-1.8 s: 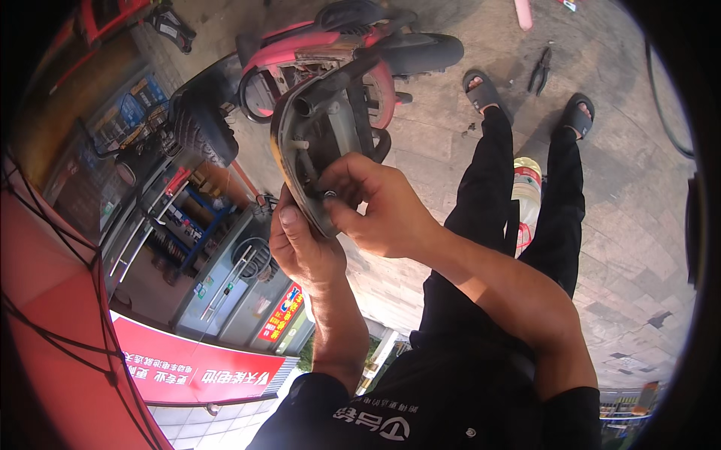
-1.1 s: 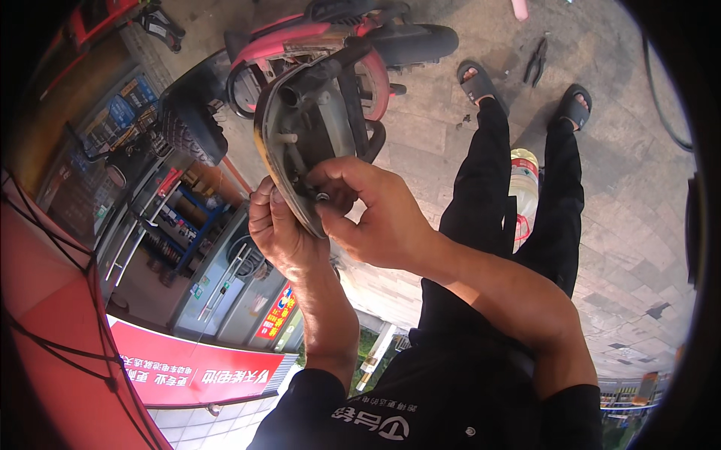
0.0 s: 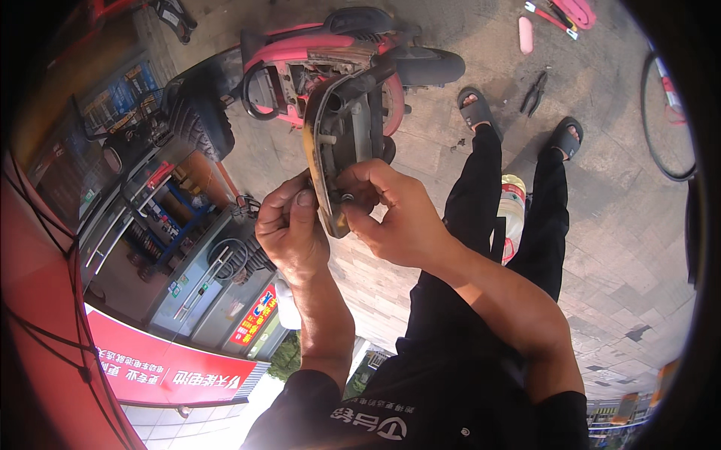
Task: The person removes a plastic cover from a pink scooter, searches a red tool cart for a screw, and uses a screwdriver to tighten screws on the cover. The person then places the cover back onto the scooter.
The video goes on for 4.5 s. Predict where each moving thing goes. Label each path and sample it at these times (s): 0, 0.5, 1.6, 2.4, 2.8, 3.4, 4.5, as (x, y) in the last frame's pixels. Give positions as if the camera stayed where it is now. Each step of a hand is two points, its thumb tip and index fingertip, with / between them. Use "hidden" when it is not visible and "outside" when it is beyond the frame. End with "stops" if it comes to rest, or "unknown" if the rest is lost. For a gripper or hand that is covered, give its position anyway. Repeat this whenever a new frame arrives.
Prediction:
silver bolt with washer: hidden hidden (372, 172) (369, 175) (365, 164) (361, 151) hidden
left hand: (300, 196)/(296, 179) (325, 185)/(327, 159) (373, 186)/(365, 167) (372, 192)/(361, 169) (368, 180)/(353, 164) (353, 152)/(352, 138) unknown
right hand: (345, 211)/(344, 186) (353, 203)/(352, 178) (412, 195)/(416, 163) (403, 198)/(407, 163) (406, 195)/(406, 163) (425, 197)/(428, 178) unknown

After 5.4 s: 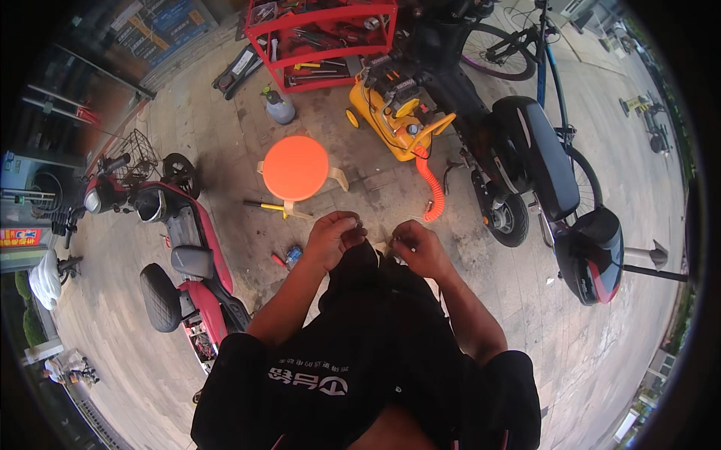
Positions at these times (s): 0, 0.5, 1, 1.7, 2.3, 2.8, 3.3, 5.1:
silver bolt with washer: (358, 225) (365, 82) (345, 33) outside outside outside outside outside
left hand: (350, 221)/(355, 218) (360, 77)/(362, 79) (350, 9)/(356, 11) outside outside outside stops
right hand: (393, 243)/(396, 234) (371, 77)/(372, 71) (357, 8)/(359, 5) outside outside outside outside outside

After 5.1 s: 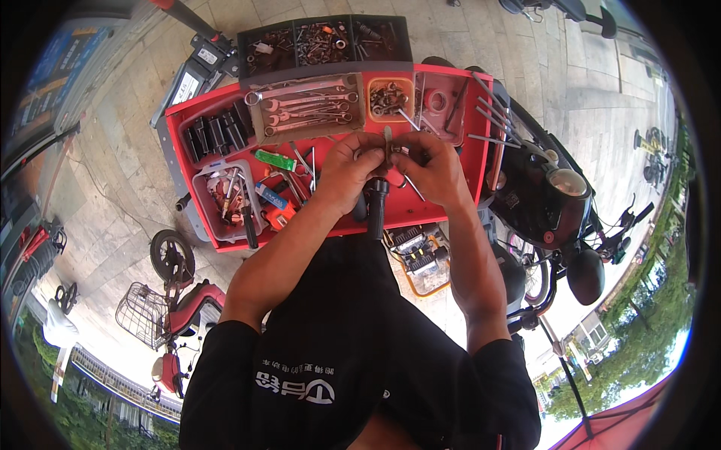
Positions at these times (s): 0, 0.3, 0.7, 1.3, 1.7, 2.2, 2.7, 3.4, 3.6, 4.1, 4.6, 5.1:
silver bolt with washer: (386, 152) (386, 152) (387, 151) (339, 165) (336, 161) (343, 152) (345, 153) (351, 154) (349, 156) (341, 157) (339, 167) (340, 165)
left hand: (380, 151)/(383, 143) (379, 152)/(381, 143) (380, 154)/(382, 148) (349, 166)/(361, 154) (340, 160)/(353, 153) (341, 154)/(353, 146) (339, 153)/(353, 144) (345, 156)/(357, 147) (343, 157)/(355, 149) (337, 158)/(348, 151) (337, 156)/(349, 145) (332, 149)/(352, 141)
right hand: (396, 158)/(397, 143) (393, 164)/(395, 149) (396, 158)/(393, 147) (400, 104)/(400, 98) (402, 106)/(401, 104) (401, 94)/(400, 90) (402, 95)/(402, 90) (406, 117)/(406, 88) (398, 122)/(400, 87) (399, 119)/(404, 100) (402, 105)/(409, 99) (397, 116)/(405, 110)

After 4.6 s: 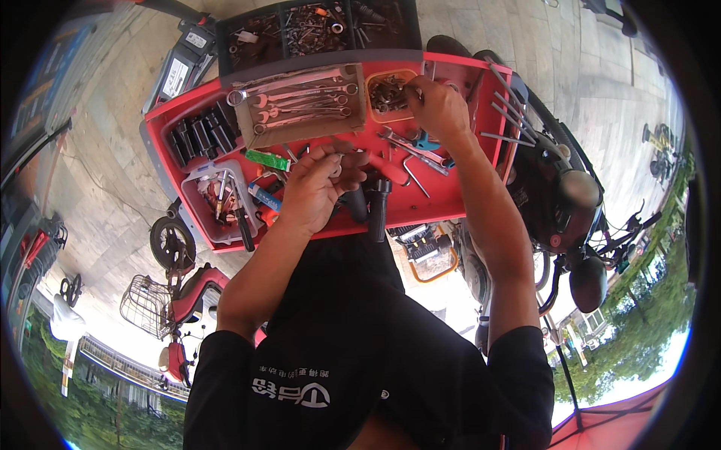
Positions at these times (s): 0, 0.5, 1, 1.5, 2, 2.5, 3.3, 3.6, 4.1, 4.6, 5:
silver bolt with washer: (337, 170) (338, 169) hidden hidden hidden (315, 148) (313, 150) (307, 151) (306, 151) (309, 150) (303, 153)
left hand: (334, 158)/(348, 145) (329, 152)/(351, 141) (336, 159)/(350, 149) (318, 156)/(332, 147) (303, 150)/(315, 143) (306, 149)/(313, 139) (304, 154)/(311, 143) (298, 154)/(305, 145) (297, 155)/(304, 145) (300, 153)/(306, 144) (294, 157)/(301, 148)
right hand: (408, 95)/(416, 89) (402, 107)/(411, 101) (409, 97)/(411, 93) (424, 37)/(420, 27) (388, 33)/(382, 24) (402, 30)/(395, 14) (386, 21)/(379, 12) (394, 23)/(391, 15) (395, 23)/(393, 24) (406, 34)/(411, 27) (405, 32)/(406, 22)

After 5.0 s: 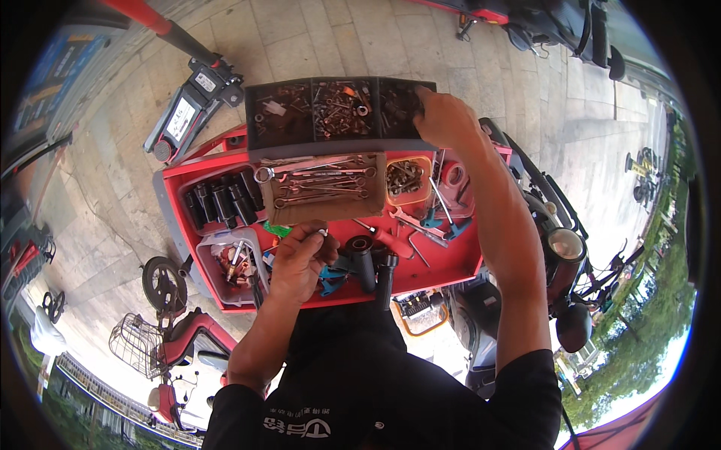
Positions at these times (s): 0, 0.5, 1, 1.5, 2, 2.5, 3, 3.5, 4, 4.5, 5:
right hand: (421, 114)/(421, 102) (434, 110)/(431, 91) (390, 118)/(374, 106) (375, 117)/(361, 112) (364, 122)/(351, 118) (363, 121)/(347, 114) (377, 123)/(364, 109) (378, 119)/(372, 89) (379, 121)/(369, 84) (385, 127)/(360, 101) (386, 136)/(374, 108)

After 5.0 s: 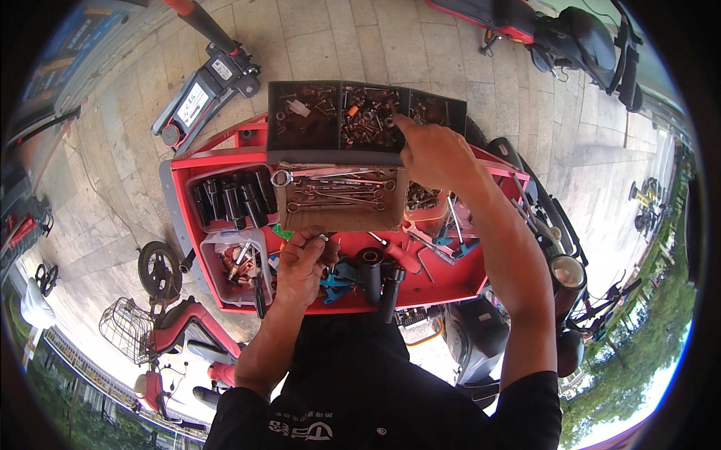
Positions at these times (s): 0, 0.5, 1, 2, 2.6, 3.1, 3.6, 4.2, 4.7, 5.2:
right hand: (411, 150)/(400, 119) (387, 145)/(370, 120) (408, 129)/(394, 115) (406, 122)/(392, 117) (419, 141)/(396, 133) (421, 142)/(398, 131) (407, 129)/(388, 124) (402, 137)/(382, 133) (401, 138)/(390, 137) (386, 134)/(378, 134)

